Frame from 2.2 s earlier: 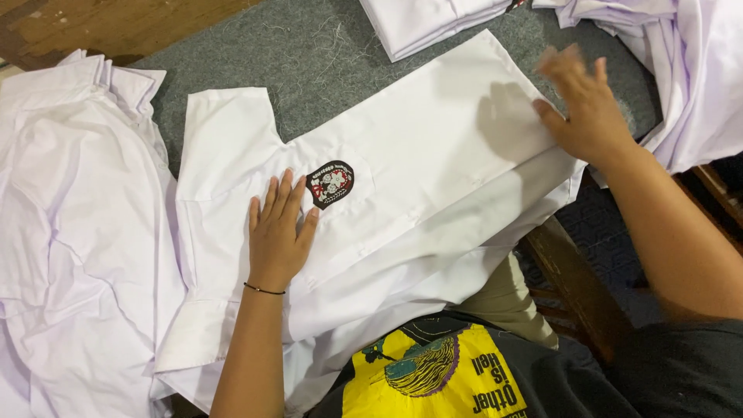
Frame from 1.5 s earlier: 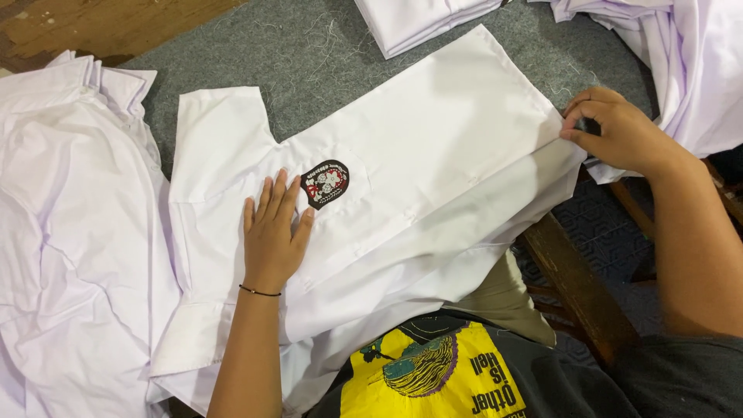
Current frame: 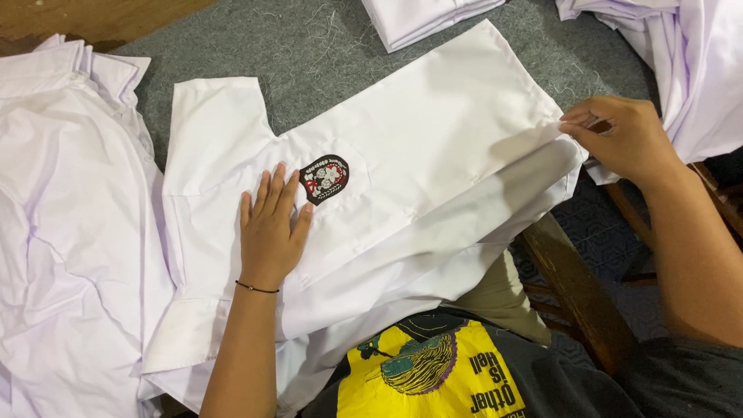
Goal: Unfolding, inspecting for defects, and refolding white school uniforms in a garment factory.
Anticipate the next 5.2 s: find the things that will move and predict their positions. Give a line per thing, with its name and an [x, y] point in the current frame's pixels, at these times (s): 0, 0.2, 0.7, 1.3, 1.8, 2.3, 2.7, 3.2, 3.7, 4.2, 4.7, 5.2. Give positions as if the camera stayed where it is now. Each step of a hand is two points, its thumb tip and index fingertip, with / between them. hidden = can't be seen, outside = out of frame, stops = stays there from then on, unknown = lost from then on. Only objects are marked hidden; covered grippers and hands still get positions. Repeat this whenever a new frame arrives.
white short-sleeved school shirt with badge: [367, 214] [367, 213] [366, 215] [378, 205] [377, 205] [372, 205] [371, 207] [370, 210] [370, 210] [367, 212] [354, 208] [352, 207]
left hand: [306, 208]/[296, 173] [307, 207]/[297, 173] [306, 209]/[297, 173] [352, 212]/[357, 175] [449, 222]/[455, 179] [447, 220]/[455, 178] [448, 221]/[455, 179] [446, 220]/[455, 177] [447, 220]/[454, 178] [446, 223]/[454, 180] [384, 245]/[372, 199] [374, 243]/[365, 205]
right hand: [566, 130]/[564, 123] [571, 138]/[567, 128] [572, 138]/[571, 144] [557, 128]/[560, 122] [557, 124]/[563, 116] [564, 112]/[568, 120] [578, 114]/[581, 121] [571, 118]/[579, 129] [577, 126]/[580, 134] [557, 125]/[561, 113] [501, 105]/[496, 92] [348, 149]/[348, 143]

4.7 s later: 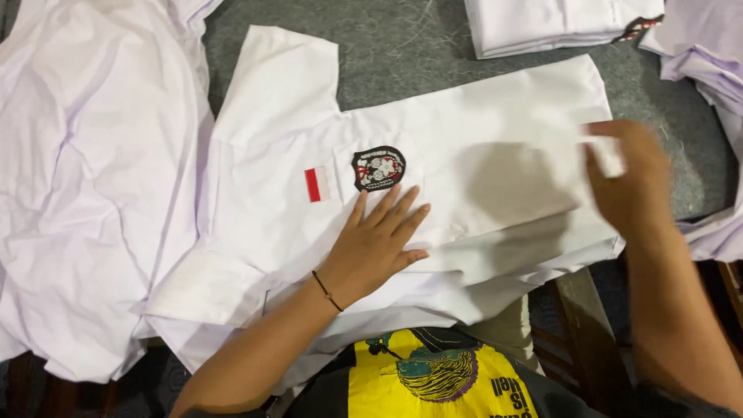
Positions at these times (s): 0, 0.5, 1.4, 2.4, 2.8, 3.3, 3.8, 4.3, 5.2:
white short-sleeved school shirt with badge: [406, 209] [402, 206] [404, 199] [384, 205] [391, 198] [393, 201] [392, 201] [395, 199] [407, 206]
left hand: [427, 255]/[429, 206] [416, 250]/[421, 209] [413, 252]/[419, 210] [411, 251]/[412, 215] [405, 245]/[412, 212] [410, 247]/[415, 210] [409, 246]/[414, 210] [412, 248]/[417, 210] [249, 75]/[220, 67]
right hand: [588, 149]/[588, 134] [413, 147]/[415, 140] [414, 142]/[418, 138] [275, 139]/[278, 134] [316, 59]/[318, 63] [286, 135]/[279, 123] [287, 113]/[289, 119] [382, 8]/[377, 27] [333, 60]/[333, 56]

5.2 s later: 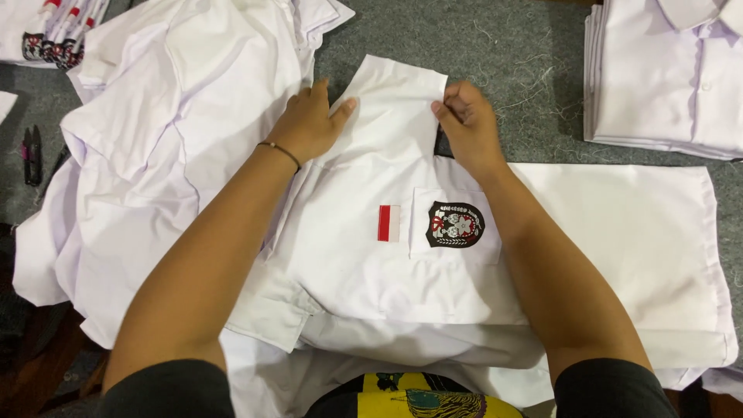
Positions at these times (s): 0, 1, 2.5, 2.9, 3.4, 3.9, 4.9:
white short-sleeved school shirt with badge: [470, 269] [467, 263] [463, 266] [462, 266] [465, 269] [455, 267] [457, 268]
left hand: [355, 102]/[325, 84] [344, 76]/[339, 86] [339, 110]/[327, 110] [319, 131]/[316, 130] [312, 134]/[310, 123] [299, 137]/[306, 115] [296, 139]/[310, 125]
right hand: [437, 107]/[439, 103] [436, 107]/[434, 108] [379, 84]/[377, 47] [338, 171]/[320, 140] [391, 104]/[386, 72] [327, 159]/[309, 141] [326, 148]/[319, 105]

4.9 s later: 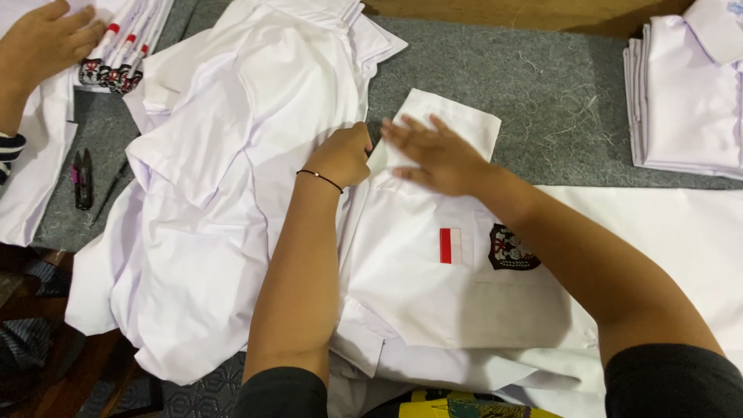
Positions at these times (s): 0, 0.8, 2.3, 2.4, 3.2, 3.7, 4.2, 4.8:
white short-sleeved school shirt with badge: [527, 293] [528, 293] [528, 296] [529, 297] [539, 314] [547, 318] [542, 325] [546, 314]
left hand: [356, 165]/[368, 151] [358, 169]/[366, 154] [379, 147]/[394, 121] [380, 148]/[392, 120] [386, 292]/[390, 248] [338, 355]/[364, 360] [335, 369]/[354, 371] [464, 297]/[451, 247]
right hand: [393, 174]/[382, 132] [377, 209]/[370, 170] [433, 130]/[427, 98] [440, 130]/[438, 97] [574, 283]/[574, 233] [650, 287]/[653, 240] [604, 288]/[610, 243] [553, 290]/[570, 247]

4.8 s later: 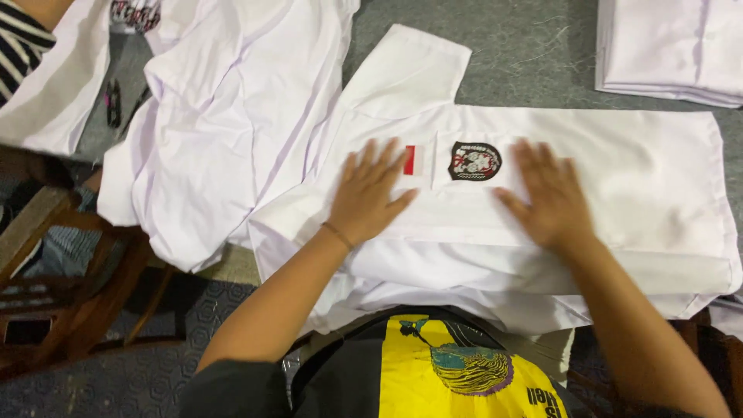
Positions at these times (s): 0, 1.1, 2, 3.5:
left hand: [415, 193]/[408, 153] [495, 160]/[478, 122] [444, 151]/[443, 116] [459, 182]/[460, 142]
right hand: [499, 195]/[512, 151] [494, 154]/[500, 120] [528, 163]/[535, 142] [539, 174]/[545, 137]

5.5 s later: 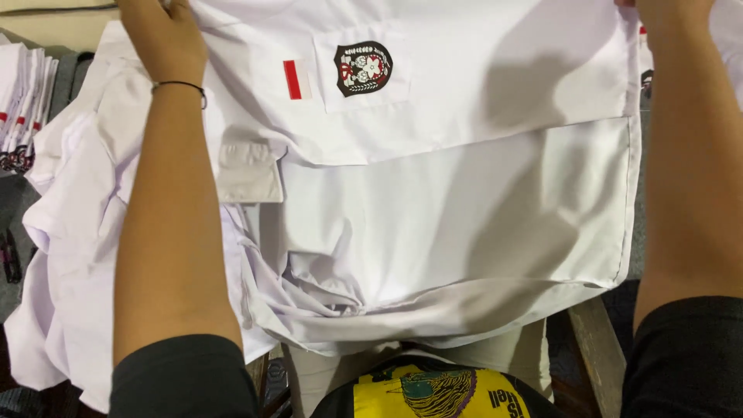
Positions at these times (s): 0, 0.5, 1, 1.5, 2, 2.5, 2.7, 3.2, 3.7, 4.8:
white short-sleeved school shirt with badge: [418, 163] [421, 165] [412, 164] [410, 166] [413, 168] [416, 170] [418, 170] [419, 176] [418, 173] [391, 199]
left hand: [166, 6]/outside [308, 142]/[317, 118] [290, 178]/[308, 143] [262, 213]/[288, 164] [253, 197]/[289, 176] [254, 205]/[284, 177] [263, 201]/[273, 182] [380, 141]/[370, 106] [354, 158]/[335, 126] [256, 329]/[262, 314]
right hand: outside [549, 63]/[562, 29] [445, 157]/[432, 132] [515, 148]/[505, 121] [530, 146]/[518, 121] [534, 148]/[518, 123] [536, 155]/[530, 123] [388, 169]/[385, 133] [507, 155]/[507, 112] [361, 350]/[354, 333]

